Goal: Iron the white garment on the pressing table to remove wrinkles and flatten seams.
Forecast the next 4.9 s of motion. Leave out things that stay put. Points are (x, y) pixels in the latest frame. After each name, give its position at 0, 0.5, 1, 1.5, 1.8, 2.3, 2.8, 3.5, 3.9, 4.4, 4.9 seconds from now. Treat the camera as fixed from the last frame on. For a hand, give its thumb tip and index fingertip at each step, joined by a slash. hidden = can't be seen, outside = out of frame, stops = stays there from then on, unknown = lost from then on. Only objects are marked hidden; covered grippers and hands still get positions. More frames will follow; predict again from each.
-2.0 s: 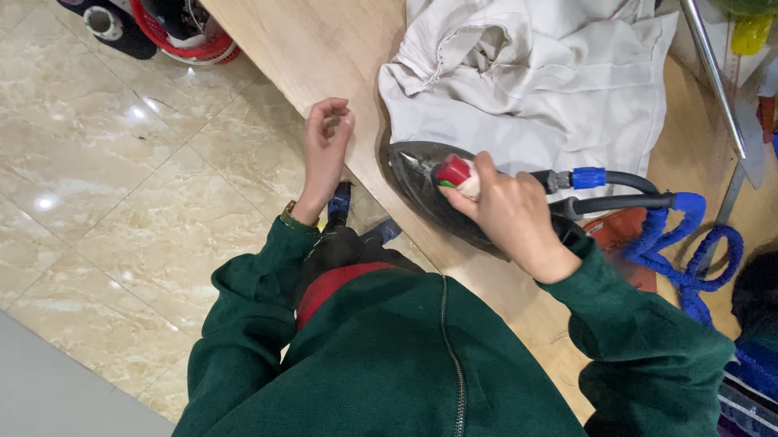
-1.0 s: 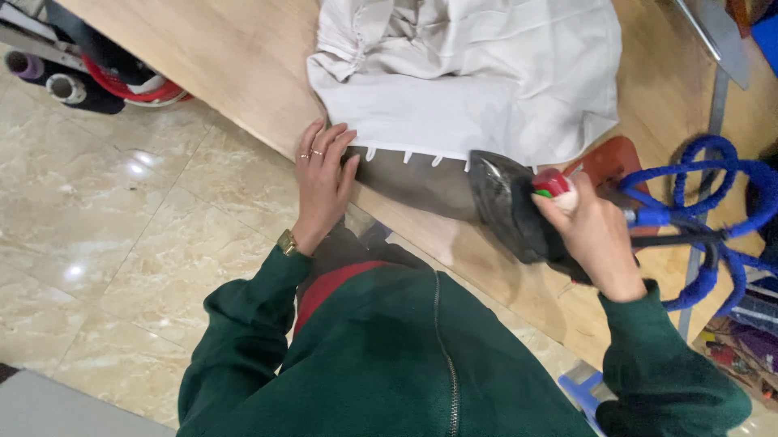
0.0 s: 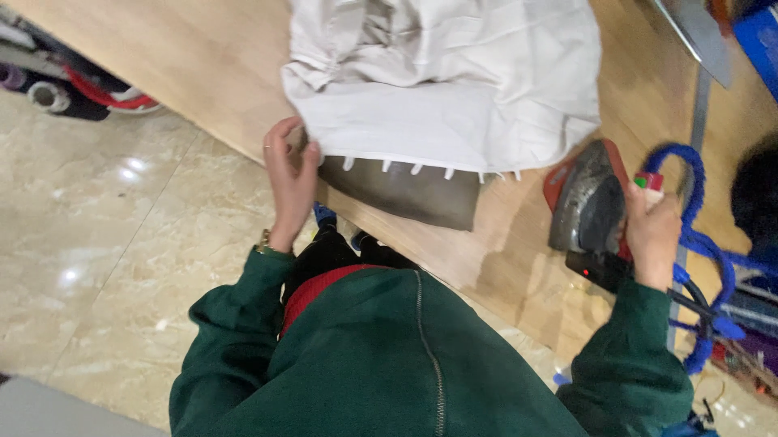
left hand: (314, 142)/(303, 123) (350, 185)/(348, 164) (338, 165)/(344, 151) (338, 175)/(344, 159) (337, 176)/(345, 160) (339, 180)/(345, 161) (339, 181)/(346, 162) (347, 182)/(350, 160) (347, 182)/(350, 161) (351, 189)/(360, 185) (372, 157)/(377, 150)
right hand: (633, 186)/(654, 202) (380, 165)/(378, 154) (360, 161)/(355, 156) (367, 172)/(358, 163) (363, 180)/(357, 160) (363, 185)/(354, 164) (363, 185)/(353, 166) (364, 184)/(353, 166) (366, 181)/(357, 163) (366, 161)/(367, 159) (384, 169)/(385, 168)

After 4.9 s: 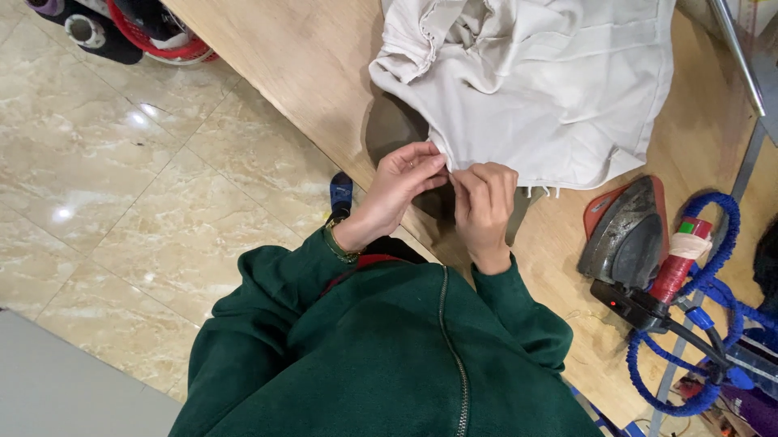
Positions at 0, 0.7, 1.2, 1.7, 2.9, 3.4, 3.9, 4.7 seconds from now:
white garment with button loops: (529, 87) (531, 91) (534, 93) (536, 95) (504, 87) (498, 96) (496, 107) (494, 110)
left hand: (441, 158)/(445, 151) (444, 155)/(452, 143) (442, 154)/(450, 143) (418, 130)/(436, 126) (311, 78)/(310, 80) (331, 97)/(335, 93) (327, 98)/(334, 105) (311, 91)/(317, 80)
right hand: (452, 172)/(455, 172) (446, 160)/(455, 155) (445, 159)/(454, 154) (437, 168)/(449, 157) (602, 198)/(635, 190) (537, 202)/(567, 182) (484, 233)/(499, 199) (672, 248)/(675, 250)

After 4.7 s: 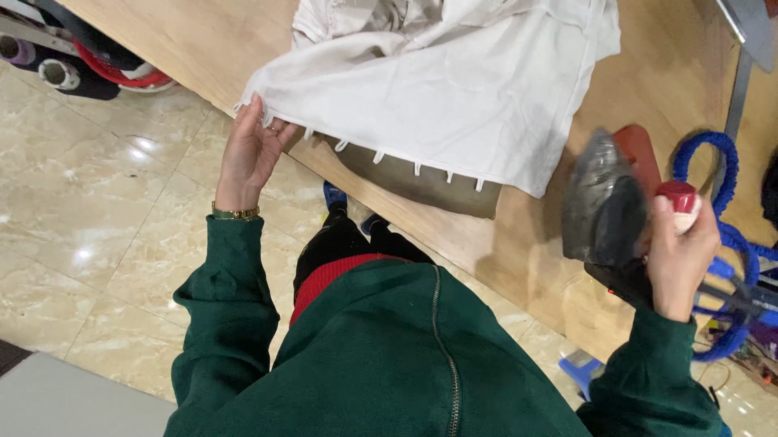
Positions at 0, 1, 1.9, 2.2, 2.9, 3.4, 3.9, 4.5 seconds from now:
steam iron with red handle: (620, 216) (440, 180) (499, 206) (529, 231) (553, 256) (519, 218) (529, 236) (498, 201)
white garment with button loops: (450, 87) (444, 58) (447, 81) (445, 85) (380, 68) (391, 58) (396, 60) (398, 55)
left hand: (260, 98)/(267, 86) (241, 80)/(261, 78) (241, 77)/(262, 73) (261, 86)/(280, 77) (113, 15)/(133, 1) (210, 92)/(175, 90) (313, 105)/(322, 112) (315, 75)/(309, 83)
right hand: (656, 200)/(660, 202) (421, 182)/(458, 164) (487, 213)/(520, 195) (523, 234)/(553, 222) (556, 258)/(584, 250) (516, 216)/(545, 216) (530, 237)/(557, 237) (493, 206)/(527, 199)

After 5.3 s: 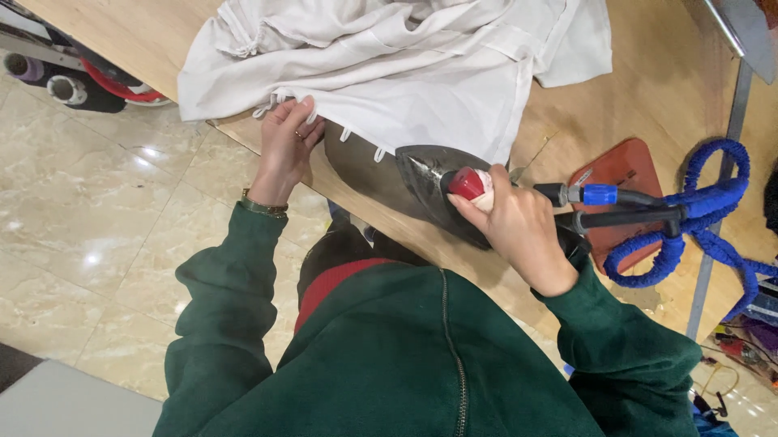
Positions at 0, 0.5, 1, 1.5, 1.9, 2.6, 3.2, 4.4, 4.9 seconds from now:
steam iron with red handle: (467, 198) (456, 195) (502, 227) (629, 308) (629, 231) (623, 209) stops
white garment with button loops: (395, 67) (396, 72) (401, 80) (402, 81) (395, 79) (402, 71) (402, 65) (412, 93) (408, 96)
left hand: (311, 97)/(307, 103) (309, 93)/(304, 101) (307, 91)/(305, 100) (314, 108)/(314, 103) (298, 105)/(307, 98) (284, 112)/(293, 104) (280, 98)/(290, 98) (202, 126)/(216, 117) (216, 139)/(211, 117)
right hand: (453, 200)/(490, 184) (445, 198)/(483, 179) (497, 229)/(528, 219) (648, 280)/(665, 290) (661, 205)/(672, 217) (541, 189)/(555, 178) (484, 179)/(514, 160) (574, 214)/(595, 200) (549, 217)/(555, 209)

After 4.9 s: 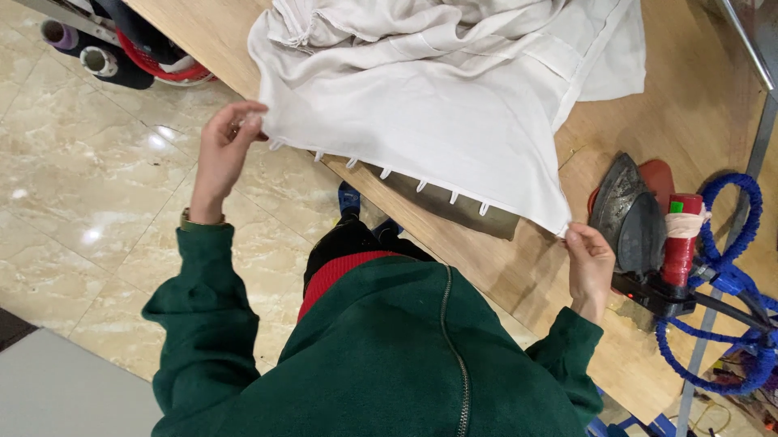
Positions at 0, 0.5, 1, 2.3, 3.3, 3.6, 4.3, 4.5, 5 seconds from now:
white garment with button loops: (447, 97) (449, 88) (465, 69) (464, 63) (461, 46) (475, 34) (518, 69) (495, 79) (492, 80)
left hand: (259, 119)/(257, 97) (254, 76)/(254, 64) (254, 18)/(255, 25) (271, 14)/(273, 20) (253, 13)/(265, 15) outside (396, 142)/(408, 130) (384, 169)/(398, 150) (397, 156)/(386, 117)
right hand: (569, 231)/(576, 224) (566, 225)/(571, 224) (596, 197)/(589, 197) (598, 189)/(592, 198) (499, 151)/(504, 140) (494, 155)/(503, 135) (699, 160)/(689, 136) (629, 166)/(630, 141) (507, 164)/(528, 127)

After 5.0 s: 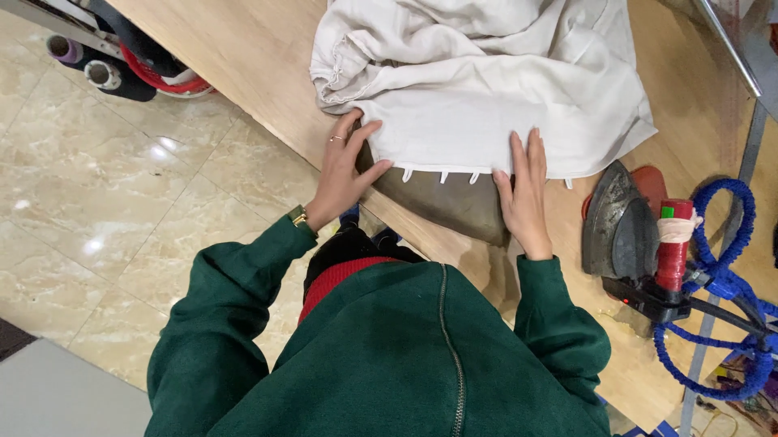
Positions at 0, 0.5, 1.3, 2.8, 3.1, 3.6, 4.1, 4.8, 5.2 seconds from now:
steam iron with red handle: (632, 234) (632, 234) (631, 232) (442, 194) (462, 194) (485, 203) (595, 289) (640, 242) (634, 237)
left hand: (389, 162)/(378, 124) (391, 189)/(393, 159) (400, 198)/(395, 161) (348, 145)/(343, 136) (346, 144)/(342, 134) (345, 143)/(341, 132) (346, 143)/(345, 133) (352, 139)/(346, 115) (367, 147)/(381, 141)
right hand: (498, 169)/(517, 133) (480, 190)/(492, 148) (667, 219)/(680, 218) (439, 193)/(474, 179) (459, 194)/(495, 179) (484, 204)/(520, 188) (622, 269)/(643, 275) (682, 220)/(695, 240) (633, 211)/(682, 196)

